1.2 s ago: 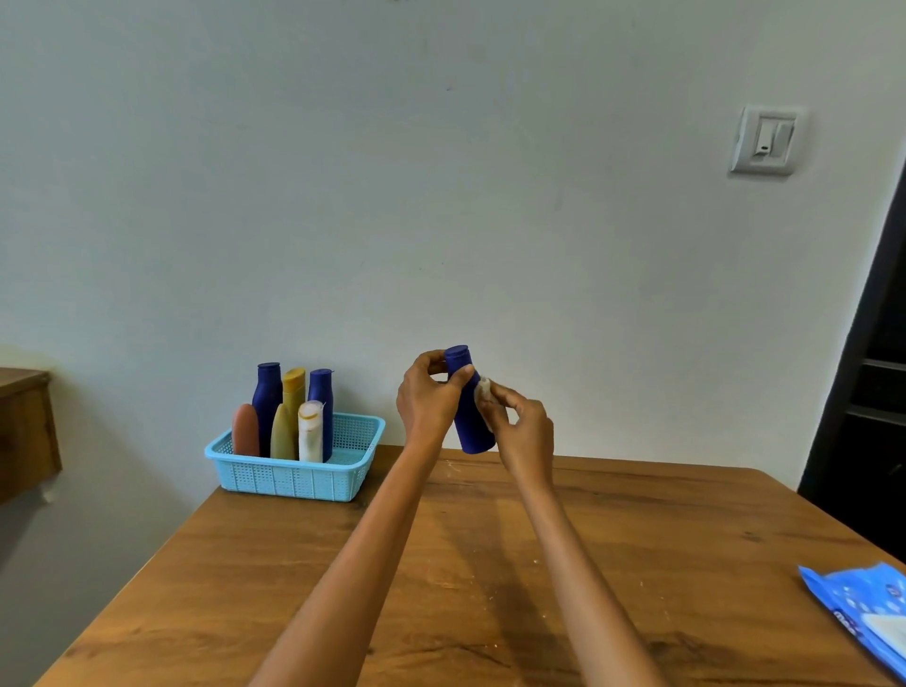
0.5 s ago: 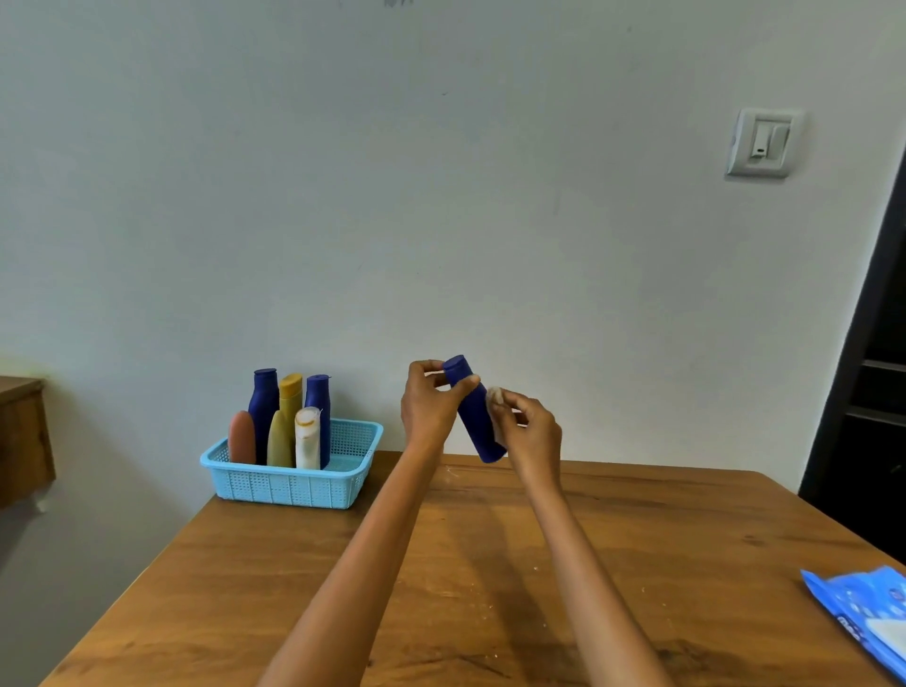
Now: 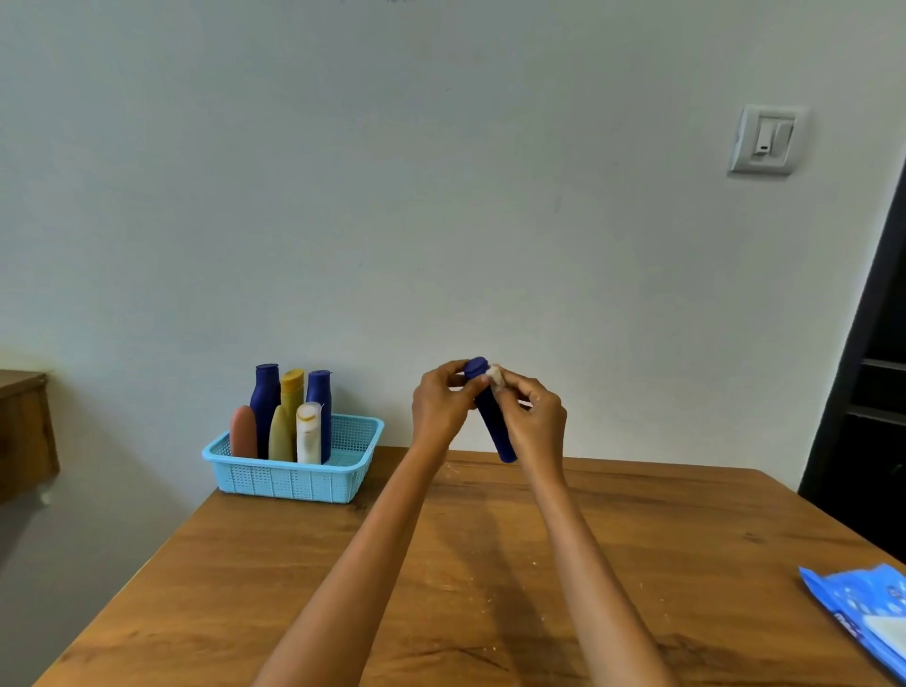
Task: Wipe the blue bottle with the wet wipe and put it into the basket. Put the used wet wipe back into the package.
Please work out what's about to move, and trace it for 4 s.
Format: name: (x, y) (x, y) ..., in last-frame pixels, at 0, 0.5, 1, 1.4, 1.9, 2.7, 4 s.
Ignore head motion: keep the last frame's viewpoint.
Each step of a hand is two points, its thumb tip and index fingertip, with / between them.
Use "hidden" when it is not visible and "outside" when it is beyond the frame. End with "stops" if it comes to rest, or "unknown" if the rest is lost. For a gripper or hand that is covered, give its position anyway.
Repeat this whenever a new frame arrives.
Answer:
dark blue bottle: (491, 412) (486, 409) (455, 380) (427, 376) (344, 377) (341, 420) (353, 470)
crumpled white wet wipe: (495, 378) (500, 394) (490, 410) (492, 419) (386, 375) (392, 411) outside
left hand: (487, 371)/(475, 360) (474, 374)/(460, 362) (427, 352)/(409, 344) (415, 345)/(398, 335) (353, 344)/(347, 327) (354, 386)/(347, 360) outside
right hand: (496, 377)/(496, 365) (505, 395)/(504, 381) (492, 418)/(490, 403) (493, 401)/(491, 396) (386, 364)/(383, 360) (397, 412)/(397, 398) outside

